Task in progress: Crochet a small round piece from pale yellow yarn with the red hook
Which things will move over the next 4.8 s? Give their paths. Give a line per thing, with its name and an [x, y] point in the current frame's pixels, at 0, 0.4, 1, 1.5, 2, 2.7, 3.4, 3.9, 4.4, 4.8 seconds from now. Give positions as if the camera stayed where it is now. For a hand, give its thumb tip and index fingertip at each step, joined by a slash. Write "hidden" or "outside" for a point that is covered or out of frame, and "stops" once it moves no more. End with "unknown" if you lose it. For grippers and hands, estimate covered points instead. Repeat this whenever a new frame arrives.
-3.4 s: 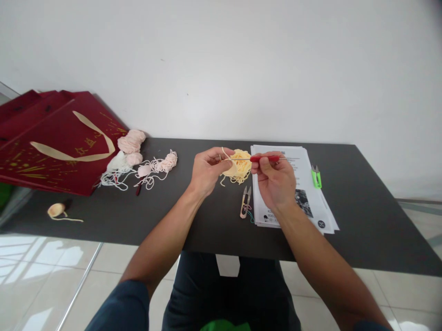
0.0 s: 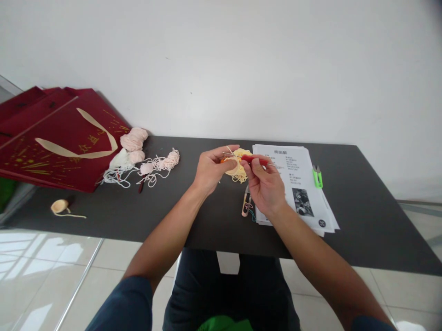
red crochet hook: [256, 159] [254, 161] [264, 162] [266, 164] [266, 164] [258, 173] [251, 175] [267, 163] [270, 163] [270, 161]
left hand: [240, 163]/[239, 148] [239, 163]/[235, 141] [234, 160]/[230, 142] [233, 158]/[229, 143] [234, 158]/[228, 144] [229, 156]/[225, 144] [233, 154]/[226, 139] [239, 162]/[235, 145] [231, 164]/[237, 156] [234, 166]/[236, 154]
right hand: [254, 159]/[254, 158] [252, 159]/[253, 158] [259, 160]/[264, 161] [259, 161]/[264, 161] [258, 161]/[263, 161] [250, 169]/[252, 165] [243, 174]/[244, 166] [258, 162]/[262, 161] [261, 162]/[265, 160] [262, 159]/[269, 159]

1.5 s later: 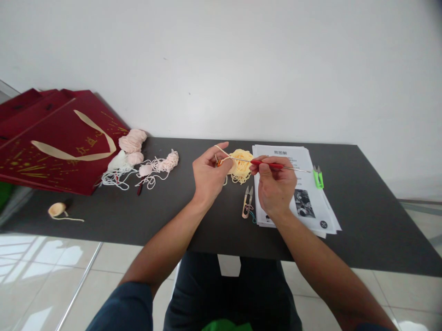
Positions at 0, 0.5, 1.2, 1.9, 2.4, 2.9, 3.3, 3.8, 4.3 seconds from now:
red crochet hook: [267, 165] [266, 165] [258, 174] [251, 176] [268, 164] [270, 164] [271, 162] [260, 160] [259, 162]
left hand: [233, 159]/[228, 144] [233, 159]/[228, 145] [228, 157]/[224, 145] [233, 155]/[225, 140] [239, 163]/[235, 146] [231, 165]/[237, 157] [234, 167]/[236, 155] [237, 162]/[236, 153] [239, 162]/[235, 146]
right hand: [260, 162]/[264, 162] [258, 162]/[263, 162] [250, 170]/[252, 166] [243, 175]/[245, 168] [258, 163]/[262, 162] [261, 163]/[265, 161] [263, 160]/[270, 160] [257, 158]/[259, 158] [253, 159]/[256, 159]

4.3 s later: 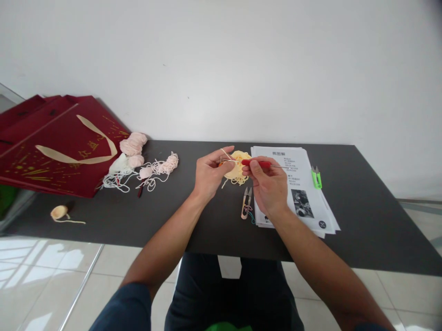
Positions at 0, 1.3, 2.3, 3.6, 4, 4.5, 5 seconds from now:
red crochet hook: [256, 164] [263, 161] [262, 164] [262, 164] [265, 166] [257, 175] [246, 182]
small pale yellow crochet piece: [232, 170] [227, 171] [215, 175] [230, 171] [229, 171] [227, 169] [226, 165]
left hand: [237, 163]/[233, 148] [235, 165]/[233, 147] [223, 172]/[232, 165] [233, 165]/[232, 147] [231, 164]/[230, 149] [225, 161]/[225, 149] [224, 156]/[218, 146]
right hand: [251, 160]/[253, 160] [258, 161]/[263, 160] [257, 164]/[262, 163] [257, 164]/[262, 163] [256, 165]/[261, 164] [250, 172]/[253, 169] [237, 182]/[238, 174]

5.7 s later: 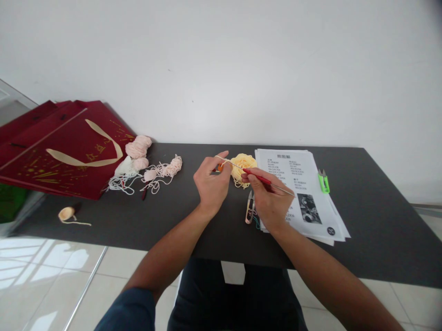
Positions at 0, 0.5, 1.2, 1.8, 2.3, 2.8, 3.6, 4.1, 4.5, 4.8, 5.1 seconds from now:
red crochet hook: [259, 178] [253, 182] [269, 174] [275, 171] [270, 171] [270, 178] [271, 174] [260, 181] [258, 171] [259, 169] [261, 174]
small pale yellow crochet piece: [233, 171] [233, 169] [232, 172] [229, 179] [223, 184] [223, 177] [230, 172] stops
left hand: [226, 162]/[231, 156] [235, 161]/[230, 151] [233, 167]/[236, 158] [236, 174]/[241, 162] [231, 182]/[238, 173] [232, 174]/[235, 164] [235, 167]/[235, 154] [233, 162]/[227, 148] [236, 162]/[226, 144] [233, 162]/[224, 143] [227, 162]/[227, 151]
right hand: [251, 174]/[251, 169] [244, 182]/[245, 174] [260, 172]/[262, 171] [263, 169]/[270, 169] [261, 171]/[267, 170] [260, 176]/[264, 177] [260, 173]/[264, 172] [249, 180]/[250, 173] [254, 169]/[255, 165] [256, 168]/[255, 164] [255, 173]/[256, 167]

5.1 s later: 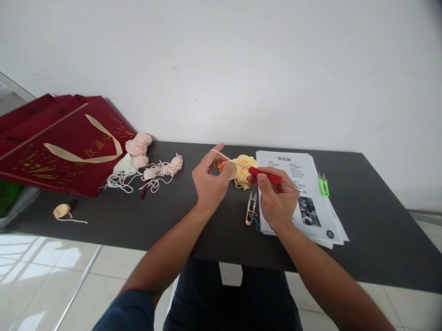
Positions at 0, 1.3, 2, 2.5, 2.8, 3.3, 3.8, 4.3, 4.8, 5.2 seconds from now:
red crochet hook: [264, 176] [270, 166] [277, 169] [274, 172] [265, 181] [256, 187] [272, 172] [278, 173] [276, 168] [264, 167]
small pale yellow crochet piece: [233, 171] [242, 176] [238, 174] [239, 175] [237, 175] [237, 171] [240, 176] [238, 176] [235, 178] [237, 173]
left hand: [230, 162]/[230, 151] [243, 171]/[242, 152] [240, 170]/[239, 153] [237, 168]/[235, 153] [233, 167]/[232, 154] [240, 163]/[232, 151] [243, 172]/[239, 151] [236, 173]/[243, 170] [240, 174]/[241, 162] [240, 166]/[238, 158]
right hand: [258, 174]/[259, 169] [269, 162]/[265, 164] [273, 167]/[273, 168] [268, 172]/[270, 170] [260, 178]/[258, 176] [250, 186]/[247, 178] [266, 171]/[269, 170] [270, 172]/[273, 171] [271, 168]/[276, 168] [263, 165]/[266, 163]

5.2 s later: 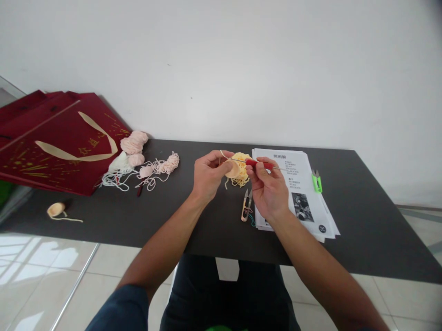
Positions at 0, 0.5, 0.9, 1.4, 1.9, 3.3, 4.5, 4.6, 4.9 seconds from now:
red crochet hook: [258, 164] [257, 167] [251, 180] [260, 166] [267, 168] [265, 170] [254, 165] stops
small pale yellow crochet piece: [231, 170] [230, 172] [230, 168] [227, 171] [223, 172] [216, 175] [233, 172] stops
left hand: [234, 163]/[233, 155] [235, 164]/[233, 150] [235, 160]/[229, 146] [237, 166]/[234, 149] [233, 167]/[232, 149] [221, 172]/[233, 166] [239, 170]/[239, 156] [240, 168]/[238, 153] [240, 169]/[236, 149]
right hand: [257, 162]/[259, 160] [256, 163]/[257, 164] [242, 181]/[241, 173] [257, 165]/[261, 164] [261, 166]/[266, 165] [259, 170]/[263, 169] [254, 162]/[254, 163] stops

